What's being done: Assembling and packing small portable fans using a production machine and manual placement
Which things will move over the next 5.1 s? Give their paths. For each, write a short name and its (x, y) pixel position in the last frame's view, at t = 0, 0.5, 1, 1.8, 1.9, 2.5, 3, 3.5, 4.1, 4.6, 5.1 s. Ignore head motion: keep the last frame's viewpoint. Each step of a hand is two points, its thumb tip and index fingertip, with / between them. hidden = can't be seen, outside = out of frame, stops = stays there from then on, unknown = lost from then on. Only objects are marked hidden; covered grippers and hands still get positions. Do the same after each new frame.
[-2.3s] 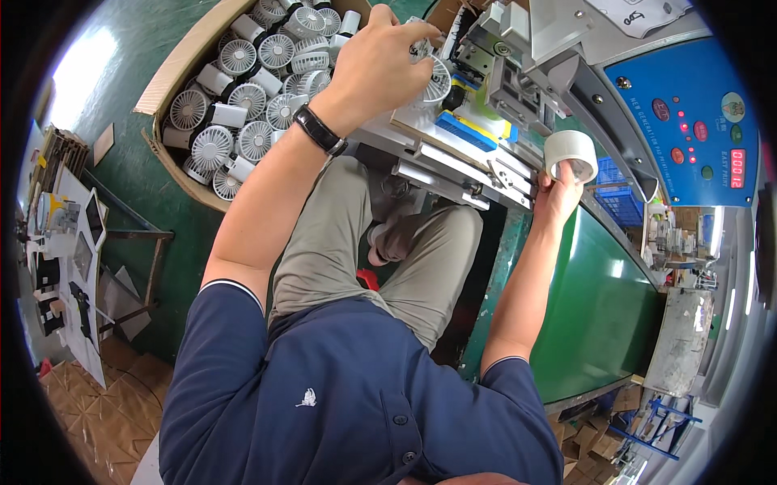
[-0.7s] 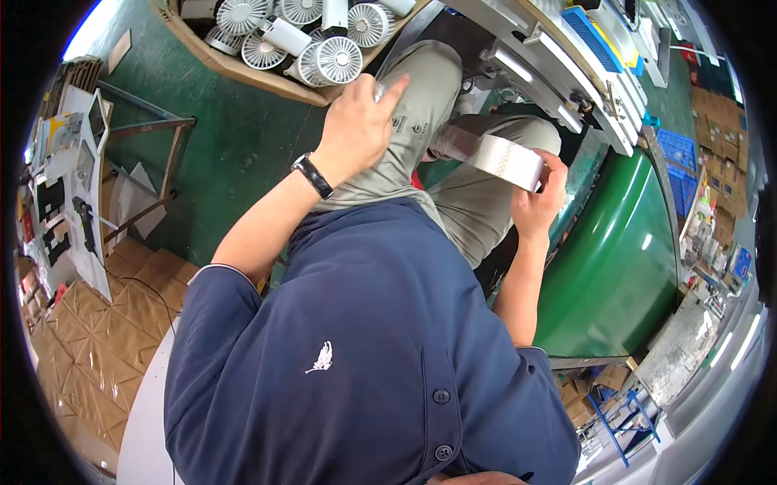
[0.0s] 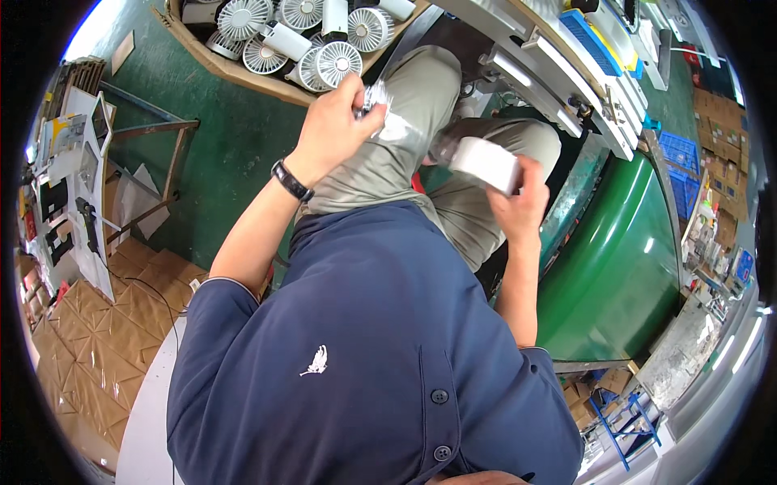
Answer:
roll of clear tape: (486, 164) (430, 172) (436, 180) stops
crumpled wad of tape: (375, 104) (385, 144) stops
white portable fan: outside outside outside outside outside outside (409, 24) (362, 77) (368, 71) (369, 58) outside
left hand: (380, 115)/(360, 105) (386, 121)/(374, 101) outside outside outside outside (357, 22)/outside (328, 67)/(350, 1) (338, 54)/outside (338, 37)/outside outside
right hand: (494, 183)/(509, 160) (434, 190)/(452, 163) (636, 117)/(642, 108) (614, 68)/(624, 66) (613, 67)/(623, 65) (609, 64)/(628, 40) (433, 185)/(448, 86) (353, 181)/(357, 126) (357, 174)/(359, 125) (359, 162)/(361, 121) (367, 92)/(375, 44)

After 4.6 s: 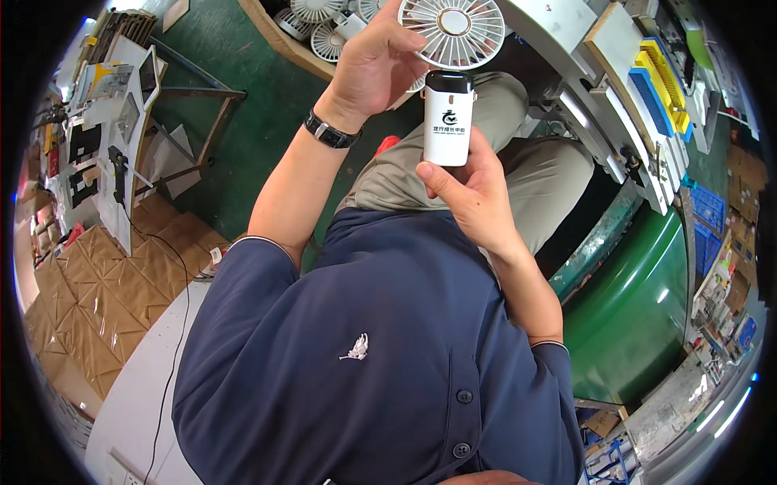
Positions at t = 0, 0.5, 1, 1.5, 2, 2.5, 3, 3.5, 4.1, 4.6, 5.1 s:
white portable fan: (450, 73) outside (535, 21) (574, 26) (652, 52) stops
teal T-handle hex key: hidden hidden hidden hidden hidden hidden (680, 166) (691, 234) (705, 266) (743, 226) (738, 207)
left hand: (424, 45)/outside outside outside outside (606, 47)/outside (606, 43)/outside unknown
right hand: (422, 171)/(429, 130) (450, 109)/(463, 62) (472, 125)/(488, 76) (537, 123)/(564, 84) (664, 120)/(688, 105) (699, 173)/(711, 161) (676, 161)/(674, 150) (698, 233)/(698, 225) (705, 224)/(722, 197) unknown

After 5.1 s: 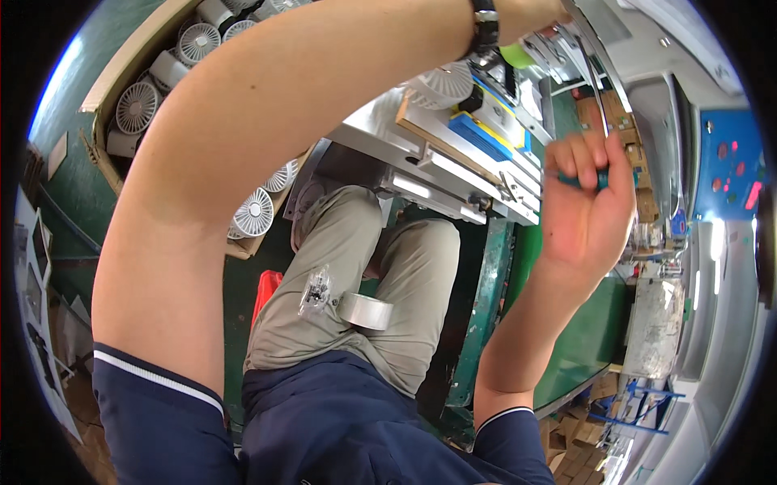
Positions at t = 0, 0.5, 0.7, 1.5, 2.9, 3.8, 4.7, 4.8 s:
teal T-handle hex key: (603, 173) (609, 129) (618, 132) (617, 135) (620, 135) (567, 169) (517, 175) (510, 165)
right hand: (611, 136)/(604, 111) (579, 124)/(565, 112) (581, 119)/(567, 106) (584, 117)/(570, 99) (593, 117)/(572, 90) (551, 158)/(568, 147) (526, 180)/(531, 182) (516, 174)/(527, 174)

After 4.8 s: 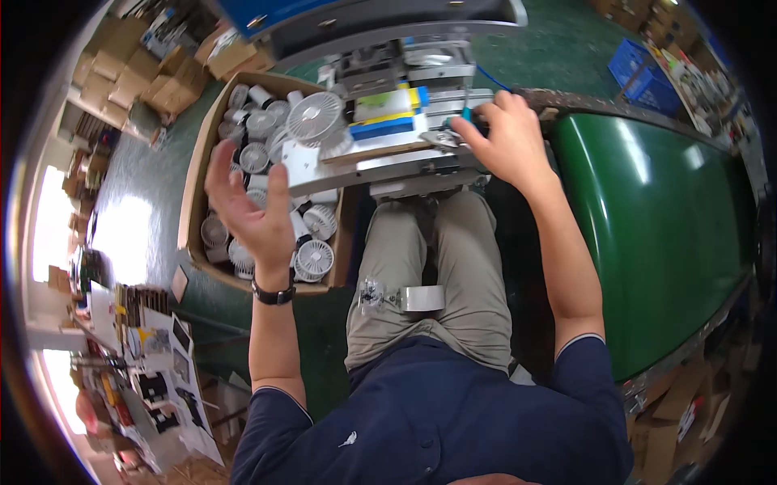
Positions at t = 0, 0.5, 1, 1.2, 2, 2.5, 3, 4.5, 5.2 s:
white portable fan: (344, 114) (344, 114) (317, 184) (376, 224) (678, 273) stops
white portable fan: hidden hidden hidden hidden hidden hidden hidden (334, 115) (315, 118)
teal T-handle hex key: (466, 114) (448, 118) stops
left hand: (275, 169)/(219, 148) (329, 137)/(290, 108) (315, 213)/(256, 151) (371, 258)/(304, 192) (282, 242)/(266, 229) (267, 243)/(253, 231) (297, 284)/(287, 272) (342, 142)/(336, 100) (307, 175)/(293, 152)
right hand: (464, 121)/(484, 110) (448, 114)/(451, 96) (419, 212)/(410, 156) (451, 250)/(438, 206) (674, 306)/(685, 302) (681, 282)/(693, 263) (452, 305)/(430, 281) (421, 115)/(407, 97) (416, 280)/(407, 238)

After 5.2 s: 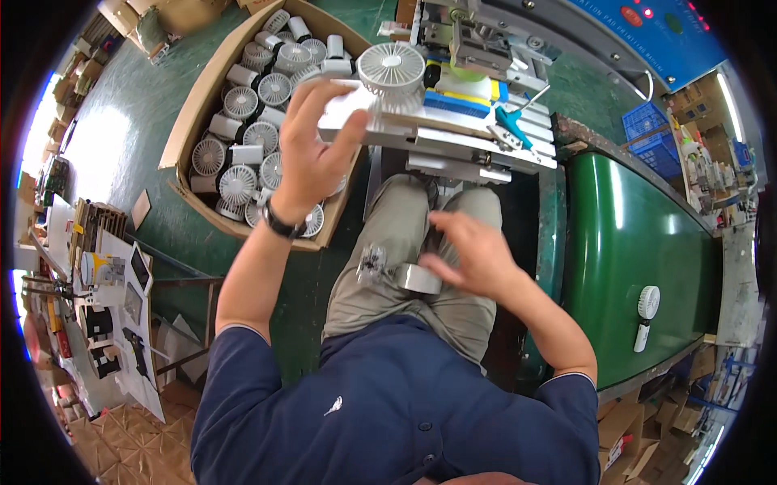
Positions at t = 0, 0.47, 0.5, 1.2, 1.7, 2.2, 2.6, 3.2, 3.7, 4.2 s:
roll of clear tape: (420, 279) (417, 278) (417, 276) (457, 227) (577, 151) (568, 118) (560, 100) (560, 106) stops
crumpled wad of tape: (373, 263) (379, 261) (378, 259) (405, 224) (361, 132) (380, 83) (400, 36) (408, 45) stops
left hand: (369, 121)/(357, 92) (368, 262)/(364, 253) (369, 261)/(365, 251) (408, 237)/(405, 215) (381, 146)/(357, 123) (409, 91)/(377, 78) (422, 53)/(392, 41) (426, 59)/(397, 50) (428, 53)/(404, 54) (427, 54)/(403, 52)
right hand: (431, 261)/(435, 217) (429, 296)/(424, 259) (429, 293)/(424, 256) (473, 255)/(469, 208) (567, 172)/(565, 148) (570, 129)/(569, 110) (565, 110)/(562, 97) (564, 118)/(562, 105) stops

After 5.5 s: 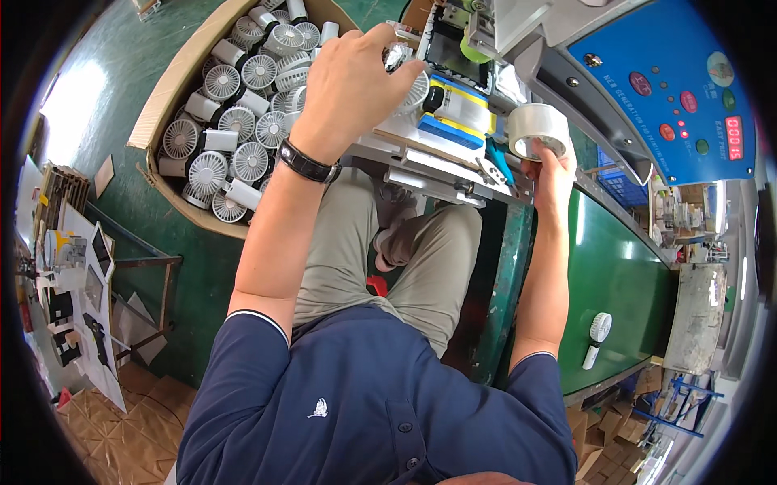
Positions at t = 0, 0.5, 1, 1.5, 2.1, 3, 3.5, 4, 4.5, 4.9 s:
roll of clear tape: (538, 131) (538, 137) (540, 141) (539, 139) (552, 151) (533, 211) (577, 222) (393, 274) (386, 283) (386, 283)
crumpled wad of tape: (397, 55) (392, 53) (394, 56) (395, 54) (369, 71) (273, 150) (362, 111) (311, 252) (307, 262) (307, 262)
teal T-handle hex key: (499, 158) (499, 158) (499, 158) (499, 158) (499, 158) (499, 158) (499, 158) (499, 158) (499, 147) (517, 162)
left hand: (414, 65)/(388, 44) (413, 64)/(390, 51) (417, 64)/(400, 46) (417, 62)/(396, 47) (396, 84)/(379, 59) (296, 146)/(279, 112) (382, 113)/(354, 74) (312, 260)/(297, 249) (359, 160)/(361, 137) (413, 56)/(407, 51)
right hand: (541, 143)/(543, 132) (540, 150)/(544, 140) (539, 149)/(544, 142) (538, 149)/(542, 140) (552, 160)/(560, 146) (545, 217)/(554, 189) (579, 226)/(594, 202) (414, 285)/(416, 258) (512, 161)/(509, 149) (527, 179)/(524, 163)

